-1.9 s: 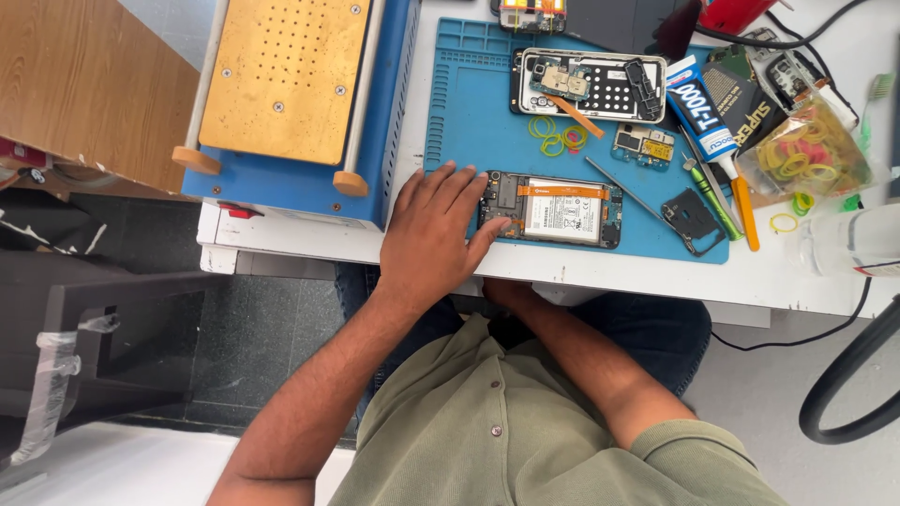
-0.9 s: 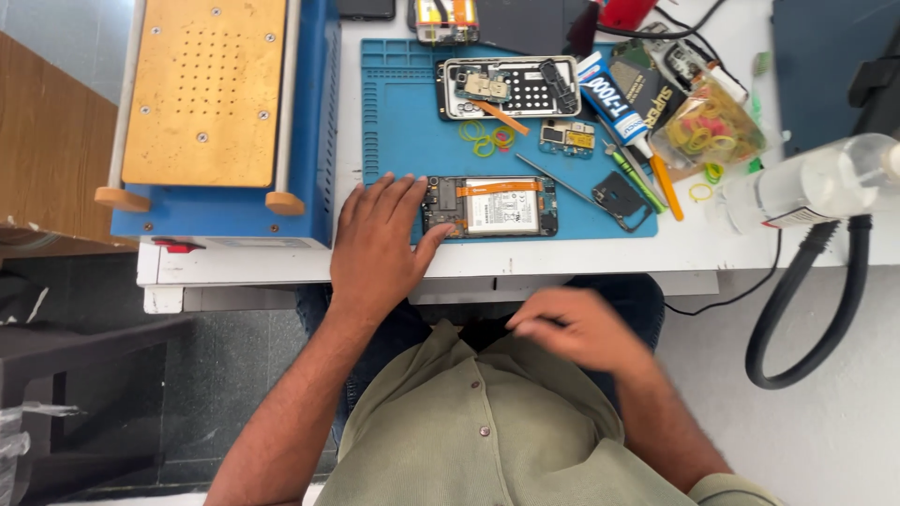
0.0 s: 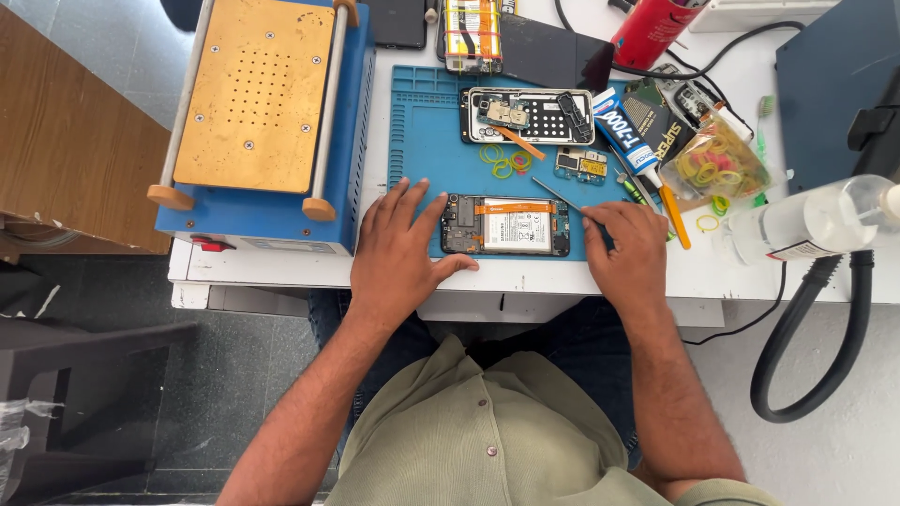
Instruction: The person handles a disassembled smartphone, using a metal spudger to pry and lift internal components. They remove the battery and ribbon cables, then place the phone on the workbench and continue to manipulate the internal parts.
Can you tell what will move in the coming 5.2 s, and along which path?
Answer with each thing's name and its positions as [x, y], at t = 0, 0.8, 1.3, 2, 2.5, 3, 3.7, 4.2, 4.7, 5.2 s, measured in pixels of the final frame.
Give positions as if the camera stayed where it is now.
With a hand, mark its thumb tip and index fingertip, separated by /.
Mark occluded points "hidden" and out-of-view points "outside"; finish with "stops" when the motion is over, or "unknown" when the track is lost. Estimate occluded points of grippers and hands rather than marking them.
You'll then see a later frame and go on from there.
left hand: [477, 270]/[440, 197] [480, 289]/[473, 228] [482, 285]/[469, 217] [479, 270]/[452, 212] [478, 270]/[452, 213] [473, 263]/[451, 213] [470, 258]/[451, 214] [469, 258]/[450, 213] [469, 257]/[450, 210] [471, 258]/[449, 202]

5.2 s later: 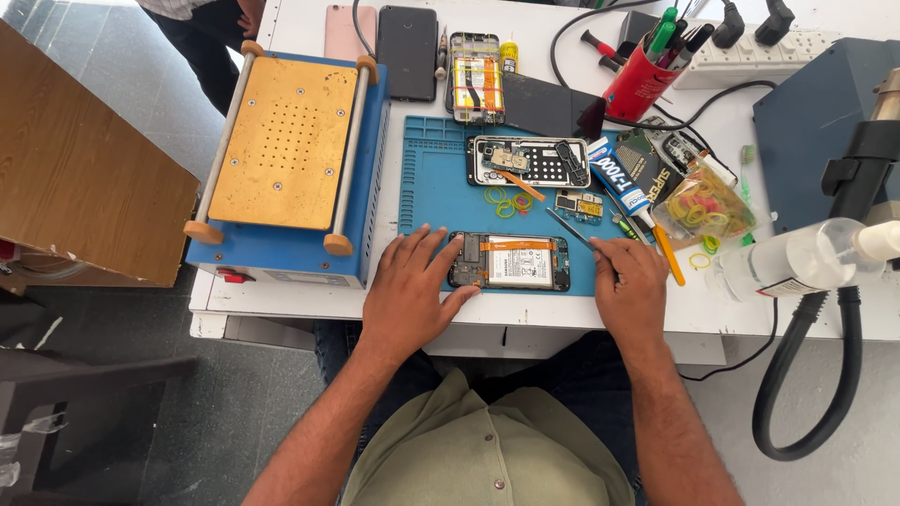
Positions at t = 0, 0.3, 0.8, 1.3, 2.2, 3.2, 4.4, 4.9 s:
small phone motherboard with silver shields: [508, 160] [508, 160] [508, 160] [506, 156] [469, 240] [461, 257] [454, 252] [451, 250]
left hand: [475, 292]/[455, 239] [487, 299]/[459, 234] [489, 301]/[456, 224] [472, 271]/[445, 216] [449, 266]/[444, 218] [464, 299]/[442, 214] [458, 288]/[443, 211] [459, 286]/[437, 211]
right hand: [597, 255]/[591, 242] [588, 258]/[585, 247] [585, 256]/[585, 245] [517, 162]/[529, 143] [486, 227]/[472, 204] [472, 238]/[462, 221] [517, 237]/[513, 223] [514, 238]/[512, 206]

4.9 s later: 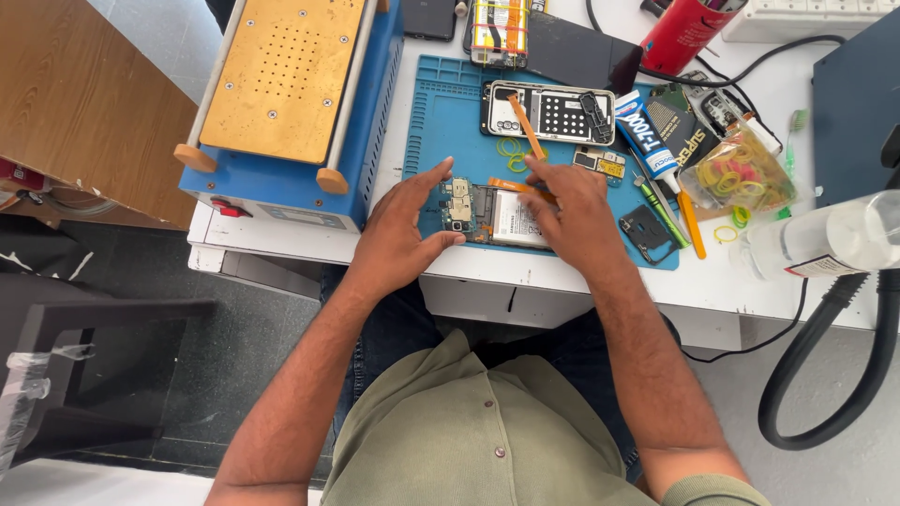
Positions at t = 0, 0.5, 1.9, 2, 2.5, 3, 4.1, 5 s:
small phone motherboard with silver shields: [457, 202] [458, 203] [466, 207] [466, 207] [466, 207] [466, 207] [466, 207] [475, 211]
orange ribbon cable: [523, 188] [526, 181] [523, 214] [527, 196] [558, 158] [543, 167] [539, 174] [552, 165]
left hand: [463, 243]/[446, 160] [467, 244]/[447, 161] [469, 245]/[450, 163] [469, 244]/[451, 164] [468, 247]/[462, 166] [462, 248]/[460, 165] [462, 238]/[467, 169] [442, 214]/[452, 200]
right hand: [526, 196]/[526, 162] [535, 193]/[534, 155] [561, 224]/[571, 215] [568, 212]/[574, 202] [595, 177]/[606, 170] [583, 185]/[594, 177] [575, 189]/[584, 182] [595, 183]/[605, 177]

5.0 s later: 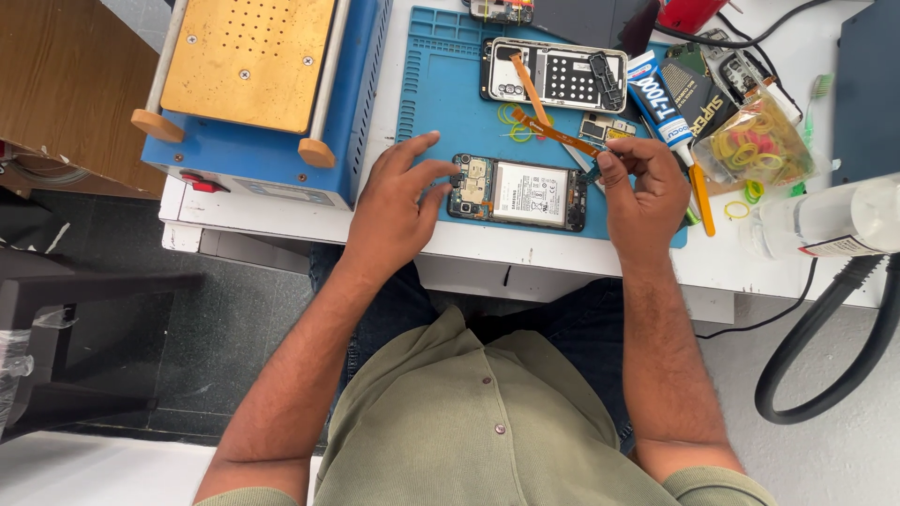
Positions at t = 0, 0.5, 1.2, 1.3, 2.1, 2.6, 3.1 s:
orange ribbon cable: [558, 135] [556, 134] [555, 136] [554, 136] [555, 136] [534, 167] [530, 171]
left hand: [438, 187]/[448, 172] [422, 192]/[448, 185] [437, 201]/[453, 183] [437, 201]/[455, 186] stops
right hand: [602, 154]/[612, 147] [599, 154]/[609, 148] [598, 155]/[607, 149] [598, 156]/[607, 150] [602, 151]/[603, 143] [585, 168]/[580, 160] [577, 171]/[575, 167]

